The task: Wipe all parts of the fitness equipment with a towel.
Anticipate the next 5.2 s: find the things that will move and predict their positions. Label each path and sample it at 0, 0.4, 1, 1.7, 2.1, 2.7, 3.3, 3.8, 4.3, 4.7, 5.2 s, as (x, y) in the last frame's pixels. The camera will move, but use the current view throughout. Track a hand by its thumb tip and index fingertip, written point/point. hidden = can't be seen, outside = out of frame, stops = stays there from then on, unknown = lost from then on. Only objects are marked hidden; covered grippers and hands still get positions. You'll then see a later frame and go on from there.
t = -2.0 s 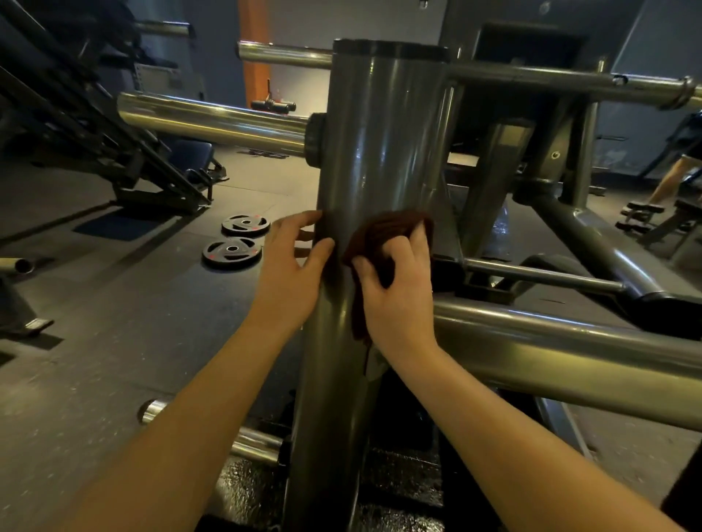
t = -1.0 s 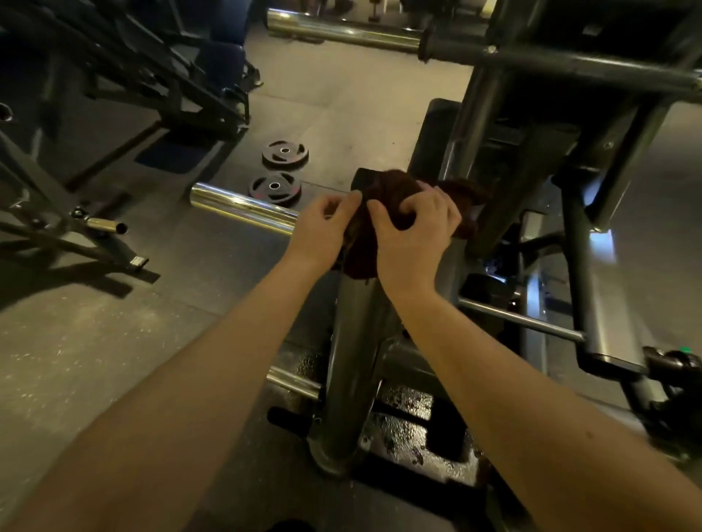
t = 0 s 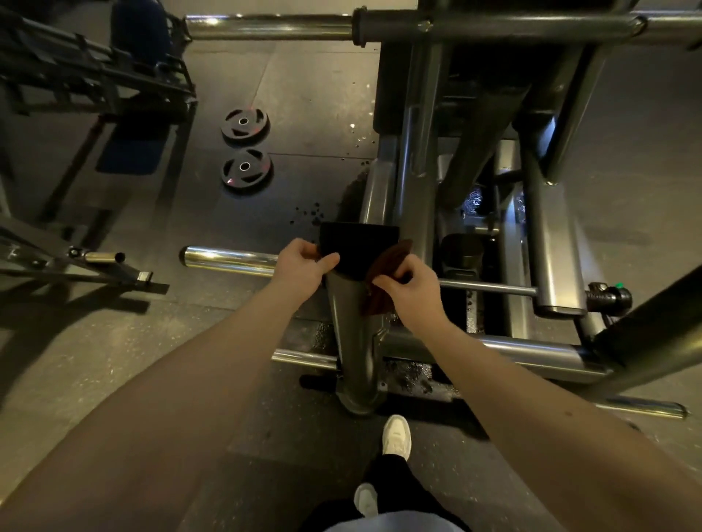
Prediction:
dark red towel: (386, 272) (396, 224) (364, 229) (236, 304) (234, 343) (176, 407) (134, 349) (128, 318) (131, 344) (147, 338) (149, 335)
left hand: (336, 254)/(321, 251) (334, 254)/(323, 250) (309, 246)/(314, 236) (244, 272)/(257, 269) (234, 313)/(240, 312) (170, 354)/(172, 349) (127, 289)/(128, 285) (127, 264)/(137, 266) (114, 309)/(132, 296) (133, 282)/(137, 293) (137, 268)/(153, 278)
right hand: (376, 279)/(392, 282) (368, 250)/(378, 247) (332, 254)/(333, 252) (252, 275)/(259, 288) (242, 321)/(263, 330) (205, 420)/(216, 413) (174, 375)/(179, 361) (158, 325)/(157, 325) (146, 356)/(172, 350) (173, 382)/(197, 360) (192, 369)/(206, 364)

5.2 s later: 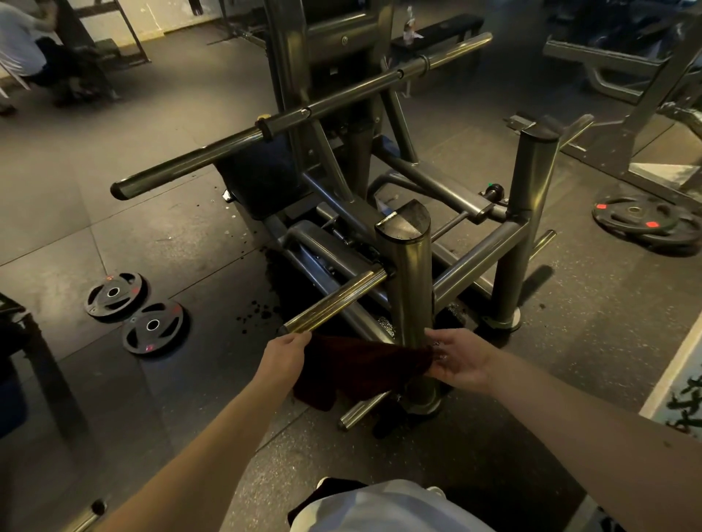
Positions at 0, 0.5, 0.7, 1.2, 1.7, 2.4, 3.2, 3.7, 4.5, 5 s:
dark red towel: (360, 366) (367, 375) (358, 380) (364, 356) (335, 342) (344, 341) (362, 296) (357, 282) (350, 298) (314, 312)
left hand: (306, 331)/(315, 337) (326, 349)/(324, 358) (320, 354)/(317, 352) (307, 333)/(305, 332) (285, 309)/(282, 310) (323, 346)/(344, 337) (351, 279)/(348, 276) (347, 273)/(351, 275) (291, 326)/(293, 320) (289, 327)/(287, 323)
right hand: (425, 334)/(413, 345) (419, 366)/(417, 325) (418, 357)/(411, 315) (419, 353)/(420, 343) (382, 345)/(382, 349) (344, 320)/(339, 324) (380, 278)/(386, 272) (353, 286)/(349, 271) (351, 281)/(348, 273) (310, 307)/(327, 289)

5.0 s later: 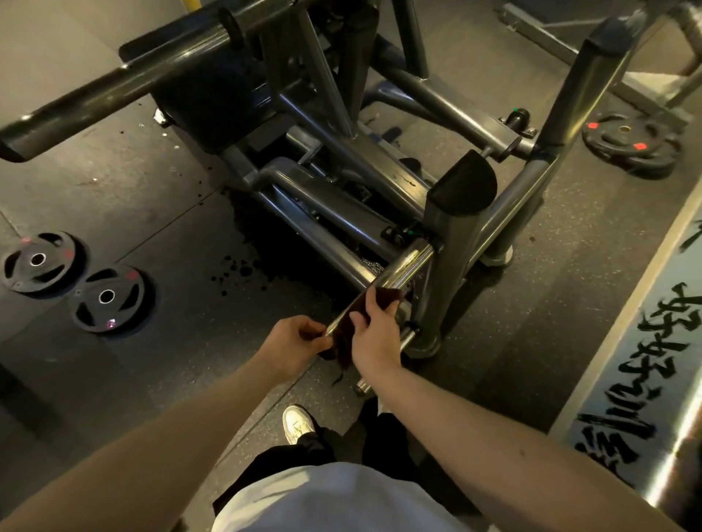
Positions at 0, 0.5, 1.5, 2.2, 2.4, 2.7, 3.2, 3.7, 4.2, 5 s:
dark red towel: (360, 318) (374, 302) (373, 308) (332, 345) (368, 307) (332, 353) (328, 340) (339, 307) (350, 296) (365, 349)
left hand: (330, 339)/(326, 334) (328, 338)/(327, 331) (321, 344)/(319, 342) (311, 346)/(313, 348) (315, 342)/(316, 343) (310, 342)/(317, 344) (331, 326)/(332, 316) (335, 312)/(338, 310) (348, 305)/(351, 302) (346, 353)/(367, 349)
right hand: (356, 312)/(370, 284) (373, 290)/(383, 267) (353, 289)/(356, 295) (345, 327)/(378, 306) (382, 283)/(416, 275) (352, 329)/(364, 321) (352, 317)/(340, 313) (363, 320)/(380, 296) (366, 323)/(376, 294) (377, 339)/(362, 333)

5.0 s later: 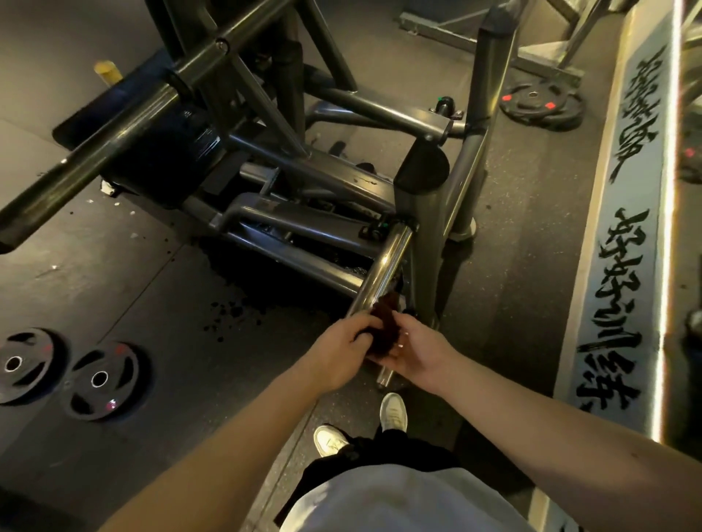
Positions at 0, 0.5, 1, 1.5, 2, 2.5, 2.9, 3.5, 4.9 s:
dark red towel: (384, 327) (391, 281) (396, 272) (362, 329) (289, 308) (257, 268) (270, 213) (307, 174) (402, 187)
left hand: (369, 334)/(386, 324) (360, 321)/(358, 305) (351, 332)/(345, 325) (334, 322)/(335, 320) (272, 299)/(284, 279) (259, 270)/(255, 258) (270, 193)/(263, 183) (297, 161)/(300, 154) (325, 170)/(331, 153)
right hand: (391, 315)/(376, 317) (393, 273)/(395, 267) (398, 267)/(399, 264) (366, 316)/(368, 314) (294, 292)/(302, 290) (267, 252)/(267, 255) (276, 206)/(289, 202) (321, 170)/(321, 162) (386, 188)/(405, 185)

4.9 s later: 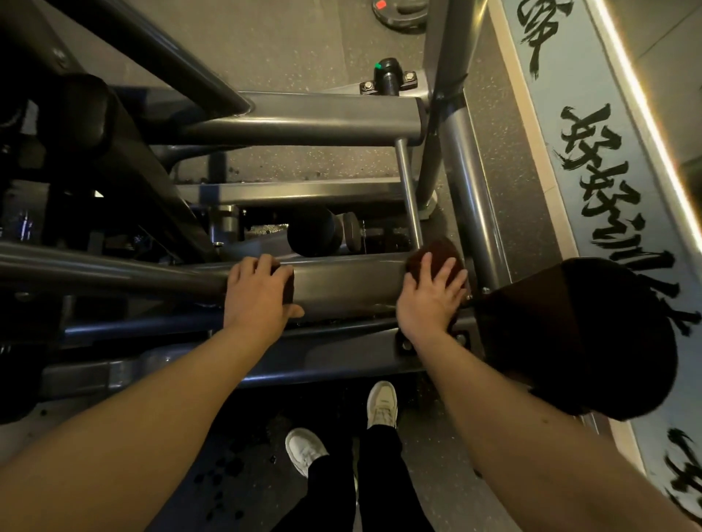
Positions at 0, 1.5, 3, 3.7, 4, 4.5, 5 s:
dark red towel: (434, 263) (303, 275) (286, 283) (320, 289) (305, 321) (270, 363) (125, 313)
left hand: (306, 306)/(292, 265) (212, 291)/(210, 270) (219, 289)/(212, 272) (217, 291)/(214, 270) (282, 325)/(273, 308) (263, 351)/(255, 343) (134, 314)/(118, 306)
right hand: (411, 277)/(433, 254) (275, 299)/(280, 264) (259, 322)/(261, 286) (288, 309)/(298, 284) (314, 305)/(299, 297) (275, 333)/(255, 333) (285, 321)/(278, 284)

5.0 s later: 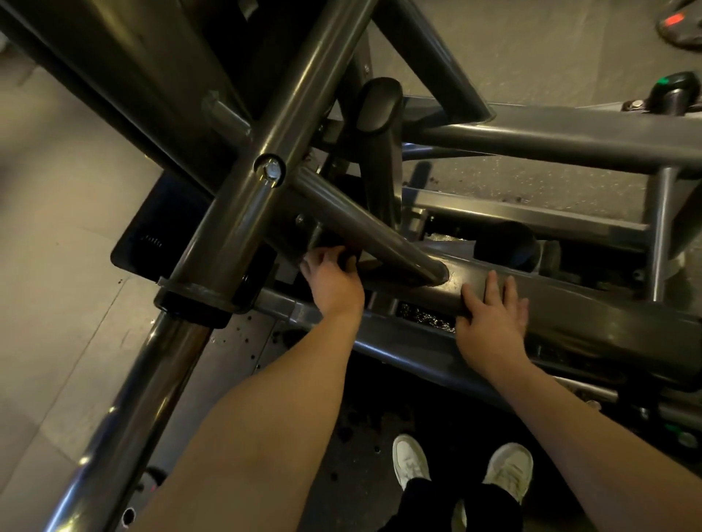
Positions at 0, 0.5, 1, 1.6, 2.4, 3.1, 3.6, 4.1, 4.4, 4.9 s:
dark red towel: (344, 257) (350, 262) (333, 245) (339, 248) (406, 296) (501, 297) (515, 275) (526, 280) (503, 263) (370, 222)
left hand: (350, 259)/(342, 250) (358, 278)/(359, 261) (341, 259)/(342, 238) (350, 259)/(353, 243) (423, 302)/(409, 286) (501, 315)/(502, 299) (442, 276)/(428, 267) (394, 244)/(370, 244) (394, 245)/(369, 241) (349, 232)/(335, 227)
right hand: (462, 313)/(466, 279) (459, 324)/(468, 281) (460, 324)/(467, 283) (463, 325)/(469, 280) (464, 327)/(467, 278) (533, 322)/(515, 289) (518, 272)/(526, 245) (523, 305)/(524, 272) (489, 294)/(496, 260) (383, 216)/(366, 181)

